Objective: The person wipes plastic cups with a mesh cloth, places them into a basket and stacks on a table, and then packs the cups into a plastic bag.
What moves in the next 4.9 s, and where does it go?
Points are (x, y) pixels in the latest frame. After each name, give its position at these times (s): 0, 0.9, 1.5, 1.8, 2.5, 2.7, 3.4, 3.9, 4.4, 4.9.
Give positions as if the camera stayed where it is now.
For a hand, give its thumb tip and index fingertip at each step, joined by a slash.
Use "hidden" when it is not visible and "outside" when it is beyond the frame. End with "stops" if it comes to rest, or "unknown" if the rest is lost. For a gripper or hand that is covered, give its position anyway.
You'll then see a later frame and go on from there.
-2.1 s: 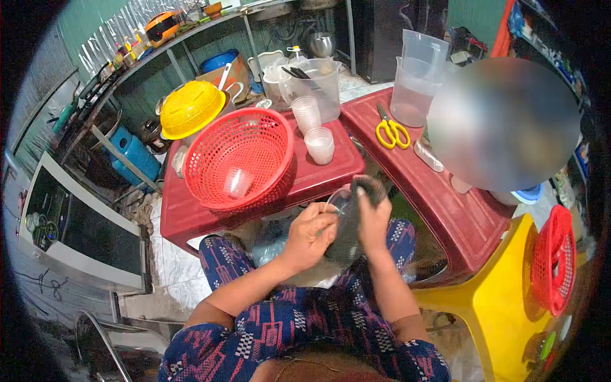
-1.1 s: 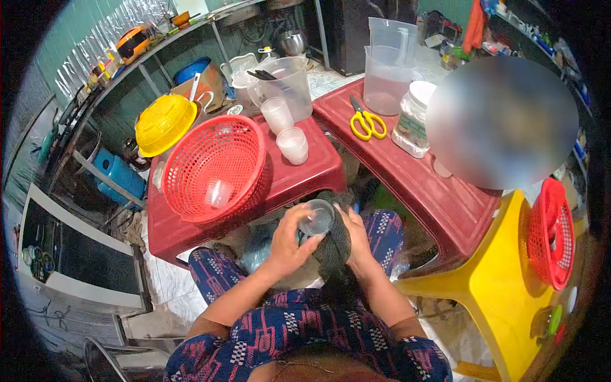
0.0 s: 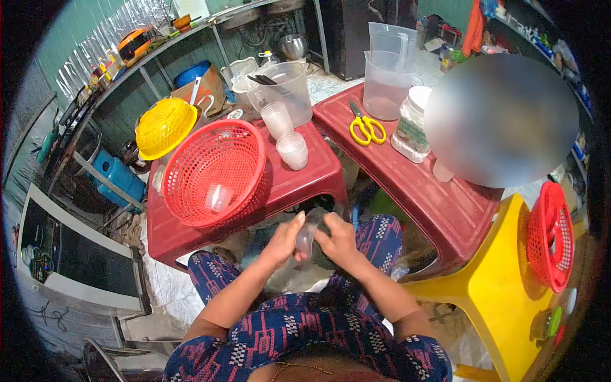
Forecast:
dark mesh cloth: (322, 244) (324, 239) (325, 238) (324, 233) (335, 248) (336, 249) (335, 250) stops
small clear plastic cup: (306, 238) (309, 221) (316, 221) (317, 215) (289, 132) (290, 144) stops
left hand: (304, 219)/(312, 234) (319, 225)/(310, 208) (321, 223)/(316, 225) (320, 222)/(315, 205) (281, 125)/(277, 127) (276, 132)/(272, 131) (253, 132)/(246, 127) (216, 183)/(215, 187) (215, 188)/(221, 188) (219, 184)/(221, 186)
right hand: (312, 232)/(320, 225) (317, 213)/(321, 212) (315, 222)/(325, 216) (316, 227)/(318, 221) (320, 240)/(320, 229) stops

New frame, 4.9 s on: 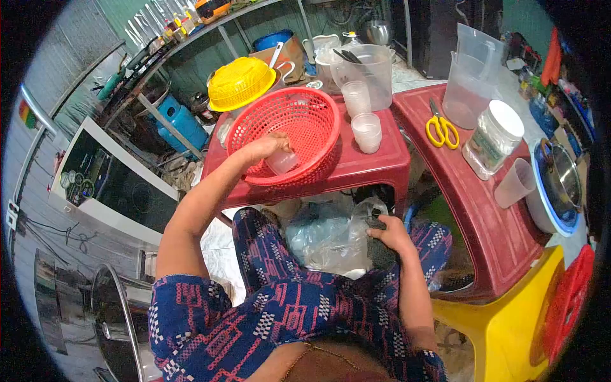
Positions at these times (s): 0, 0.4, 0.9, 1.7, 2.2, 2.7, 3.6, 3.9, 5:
dark mesh cloth: (379, 246) (380, 248) (381, 248) (364, 212) (391, 243) (378, 235) (382, 234) (371, 237) (363, 237)
small clear plastic cup: (281, 160) (281, 161) (284, 157) (382, 175) (389, 218) (373, 187) (364, 217) (356, 214) (356, 208)
left hand: (287, 147)/(288, 150) (290, 146)/(291, 149) (288, 140)/(290, 145) (371, 201)/(377, 196) (373, 234)/(379, 226) (368, 197)/(367, 210) (377, 236)/(372, 233) (361, 230)/(358, 227) (360, 210)/(355, 201)
right hand: (369, 231)/(376, 221) (371, 233)/(379, 225) (372, 235)/(380, 226) (375, 213)/(376, 186) (388, 207)/(383, 197) (399, 214)/(402, 205) (388, 214)/(375, 208) (385, 215)/(379, 208) (363, 213)/(368, 207)

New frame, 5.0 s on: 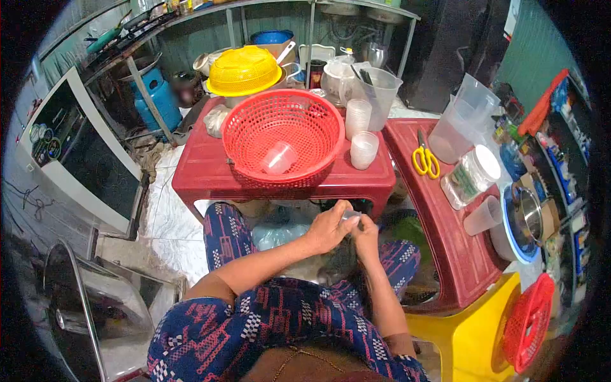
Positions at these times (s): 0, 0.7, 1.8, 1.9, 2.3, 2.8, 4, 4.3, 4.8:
dark mesh cloth: (346, 246) (333, 257) (358, 264) (357, 264) (355, 265) (354, 268) (349, 269) stops
small clear plastic cup: (351, 219) (353, 219) (381, 135) (375, 128) (370, 142) stops
left hand: (356, 221)/(348, 211) (353, 215)/(348, 212) (369, 128)/(369, 122) (363, 120)/(365, 114) (358, 131)/(355, 126) (345, 112)/(340, 100) (284, 150)/(286, 155) (284, 148)/(286, 152) (290, 147)/(292, 151)
right hand: (349, 223)/(353, 219) (341, 225)/(340, 218) (359, 244)/(364, 238) (357, 248)/(363, 240) (354, 252)/(360, 242) (355, 254)/(360, 244) (350, 258)/(355, 248) stops

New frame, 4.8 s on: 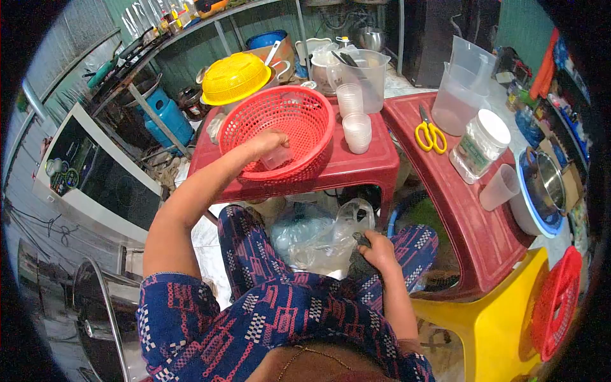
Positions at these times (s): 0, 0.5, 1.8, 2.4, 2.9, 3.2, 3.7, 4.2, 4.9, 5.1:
dark mesh cloth: (361, 258) (362, 257) (378, 250) (382, 234) (370, 238) (369, 222) (359, 243) (358, 248) (360, 240) (365, 246)
small clear plastic cup: (275, 156) (276, 129) (379, 211) (368, 207) (369, 212) (355, 225) (368, 211) (362, 213) (373, 194) (376, 182)
left hand: (286, 143)/(288, 146) (277, 121)/(278, 125) (371, 237)/(376, 228) (365, 235)/(368, 227) (374, 217)/(367, 193) (364, 202)/(369, 222) (367, 208)/(357, 204) (363, 221)/(360, 200) (368, 190)/(367, 174) (374, 172)/(372, 169)
right hand: (360, 248)/(366, 236) (363, 245)/(369, 234) (393, 198)/(384, 193) (383, 203)/(383, 192) (370, 209)/(371, 205) (370, 214)/(376, 202) (357, 213)/(362, 205) (354, 218)/(349, 213) (369, 209)/(366, 204) (368, 221)/(365, 214)

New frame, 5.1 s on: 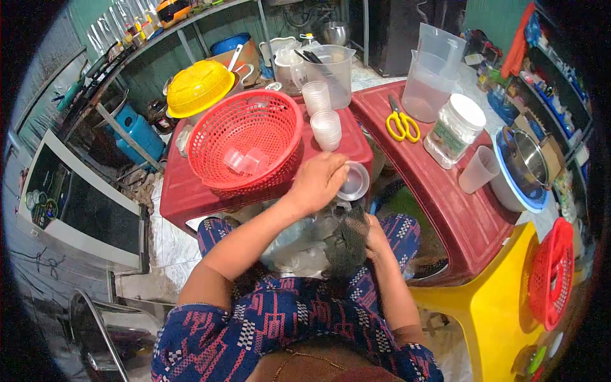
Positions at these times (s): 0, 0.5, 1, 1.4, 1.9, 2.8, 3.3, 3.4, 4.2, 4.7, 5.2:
dark mesh cloth: (347, 244) (349, 241) (349, 243) (349, 242) (347, 244) (347, 245) (330, 209) (353, 206) (352, 221) (354, 241) (349, 223)
small clear plastic cup: (350, 180) (321, 106) (325, 123) stops
small clear plastic cup: (254, 161) hidden hidden hidden (255, 159) (253, 123) (335, 185) (338, 193) (345, 209) (347, 210) (340, 216)
left hand: (346, 171)/(344, 167) (309, 102)/(307, 102) (312, 111)/(308, 109) (307, 110)/(301, 105) (239, 166)/(255, 146) (260, 136)/(252, 117) (342, 188)/(341, 180) (344, 197)/(344, 184) (352, 223)/(338, 197) (352, 229)/(348, 197) (342, 212)/(346, 199)
right hand: (347, 220)/(343, 212) (351, 226)/(348, 219) (348, 227)/(347, 223) (349, 226)/(348, 220) (344, 230)/(342, 223) (347, 231)/(345, 218) (340, 220)/(348, 190) (358, 211)/(365, 186) (359, 206)/(352, 194) (364, 205)/(352, 201) (362, 201)/(354, 198)

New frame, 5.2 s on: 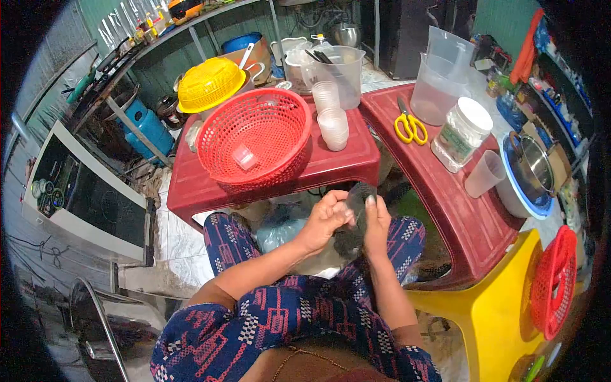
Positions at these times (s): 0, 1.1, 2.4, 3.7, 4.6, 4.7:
dark mesh cloth: (354, 222) (353, 237) (352, 243) (348, 238) (346, 241) (345, 242)
small clear plastic cup: (346, 214) (347, 211) (351, 218) (332, 123) (331, 118) (331, 118)
left hand: (347, 210)/(352, 197) (354, 222)/(343, 210) (353, 236)/(357, 202) (319, 109)/(316, 108) (246, 156)/(242, 137) (246, 158)/(242, 148)
right hand: (368, 200)/(360, 198) (353, 217)/(356, 203) (351, 215)/(349, 210) (352, 226)/(358, 218) (349, 230)/(356, 225) (349, 231)/(355, 225)

